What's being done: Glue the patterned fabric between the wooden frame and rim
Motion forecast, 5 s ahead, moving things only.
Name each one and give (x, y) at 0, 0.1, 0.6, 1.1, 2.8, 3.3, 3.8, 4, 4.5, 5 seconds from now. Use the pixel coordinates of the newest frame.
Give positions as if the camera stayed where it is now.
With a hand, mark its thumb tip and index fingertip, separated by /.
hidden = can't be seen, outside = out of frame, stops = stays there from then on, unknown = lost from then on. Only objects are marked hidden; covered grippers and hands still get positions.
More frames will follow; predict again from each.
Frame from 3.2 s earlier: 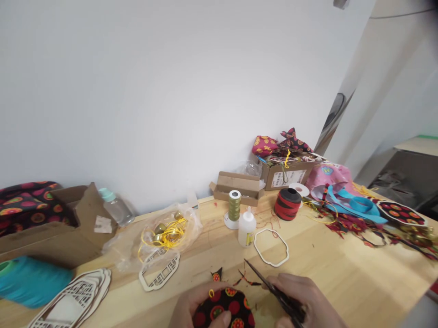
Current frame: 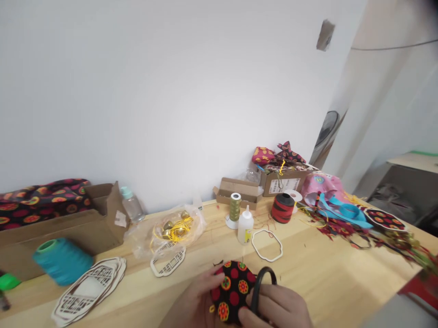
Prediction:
black-handled scissors: (260, 299) (262, 308) (274, 326) (286, 305) hidden hidden (289, 286) (283, 287) (297, 265) (302, 267)
round black patterned fabric piece: (233, 291) (232, 292) (239, 295) (252, 276) hidden (221, 276) (216, 309) (232, 319) (209, 314) (160, 293)
left hand: (229, 271)/(240, 269) (231, 279)/(237, 263) (231, 280)/(242, 265) (238, 282)/(235, 261) (223, 268)/(220, 255) (218, 262)/(211, 246) (221, 262)/(228, 274) (242, 282)/(245, 280) (215, 259)/(219, 274) (176, 240)/(178, 252)

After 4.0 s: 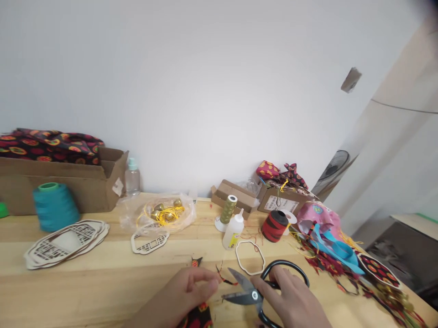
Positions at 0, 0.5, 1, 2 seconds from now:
black-handled scissors: (259, 295) (277, 283) (282, 285) (282, 285)
round black patterned fabric piece: (197, 314) (177, 300) (137, 260) (129, 279)
small fabric scraps: (220, 274) (220, 274) (220, 274) outside
left hand: (218, 278)/(221, 281) (198, 248)/(196, 265) (167, 216)/(165, 229) (165, 228)/(161, 240)
right hand: (255, 316)/(249, 279) (280, 296)/(270, 270) (200, 311)/(207, 258) outside/(190, 300)

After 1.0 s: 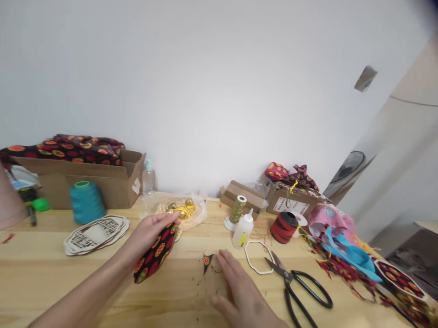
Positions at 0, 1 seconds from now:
round black patterned fabric piece: (157, 251) (151, 267)
small fabric scraps: (208, 262) (199, 322)
left hand: (183, 212)/(180, 224) (181, 223)/(177, 234)
right hand: (213, 303)/(218, 254) outside/(203, 291)

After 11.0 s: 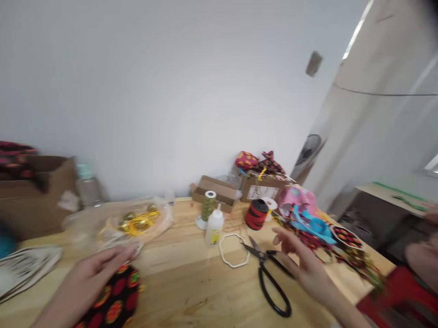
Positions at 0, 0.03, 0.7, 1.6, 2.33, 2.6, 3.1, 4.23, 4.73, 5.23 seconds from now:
round black patterned fabric piece: (116, 299) (114, 303) (151, 297) (161, 279) (161, 283) (170, 305) (167, 302) stops
wooden lattice frame: (127, 246) (127, 246) (127, 246) (127, 246) (127, 246) (127, 246) (113, 259) (147, 244) (164, 248) (170, 251)
white glue bottle with yellow label: (214, 226) (214, 226) (214, 226) (214, 226) (214, 226) (214, 226) (214, 226) (210, 240) (207, 243) (202, 241)
left hand: (143, 248)/(141, 251) (143, 248)/(141, 251) (141, 256)/(155, 249) (136, 280)/(157, 270) (162, 273)/(162, 265) (160, 282)/(157, 289) (114, 266)/(107, 250) (127, 237)/(164, 238) (146, 240)/(175, 237) (151, 245)/(182, 246)
right hand: (276, 250)/(270, 234) (263, 261)/(258, 236) (166, 281)/(182, 286) (188, 278)/(177, 280) (233, 265)/(229, 264) (222, 269)/(227, 275) (218, 226)/(228, 210) (201, 248)/(204, 228) (186, 250)/(192, 241) (184, 245)/(191, 236)

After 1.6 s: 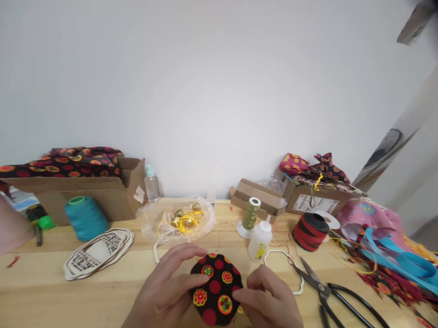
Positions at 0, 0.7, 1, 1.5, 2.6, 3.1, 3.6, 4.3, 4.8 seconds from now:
round black patterned fabric piece: (216, 289) (215, 292) (224, 321) stops
wooden lattice frame: (168, 248) (168, 248) (168, 248) (171, 251) (202, 248) (215, 254) (218, 258) (227, 258) (221, 282)
white glue bottle with yellow label: (260, 241) (260, 241) (260, 241) (260, 241) (260, 254) (256, 257) (250, 253) (261, 261) (258, 268)
left hand: (192, 281)/(212, 279) (215, 280)/(212, 269) (213, 289)/(209, 294) (172, 257)/(166, 241) (185, 237)/(216, 244) (198, 241)/(225, 244) (204, 248)/(232, 254) (207, 254)/(218, 241) (205, 252)/(234, 259)
right hand: (240, 294)/(230, 293) (286, 289)/(281, 286) (274, 291)/(280, 299) (267, 238)/(278, 220) (251, 262)/(252, 238) (236, 260)/(240, 250) (233, 253)/(238, 244) (246, 258)/(247, 246) (242, 274)/(243, 255)

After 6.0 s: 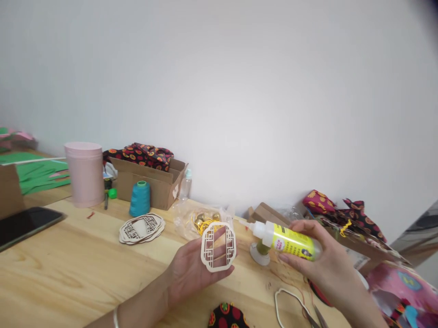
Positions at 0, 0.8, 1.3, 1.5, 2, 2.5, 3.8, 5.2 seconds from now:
wooden lattice frame: (218, 247) (228, 234) (238, 252) (240, 254) (249, 268) (248, 268) (247, 269) (249, 272)
white glue bottle with yellow label: (287, 241) (317, 193) (284, 230) (292, 235) (297, 238) (294, 234) (301, 235) (299, 235)
left hand: (205, 239)/(225, 230) (216, 222)/(239, 227) (228, 240)/(245, 239) (231, 240)/(249, 243) (239, 248)/(261, 258) stops
right hand: (280, 251)/(291, 234) (309, 193)/(323, 184) (283, 228)/(283, 224) (278, 234)/(286, 227) (285, 232)/(294, 231) (302, 226)/(289, 226) (281, 236)/(293, 233) (277, 238)/(289, 233)

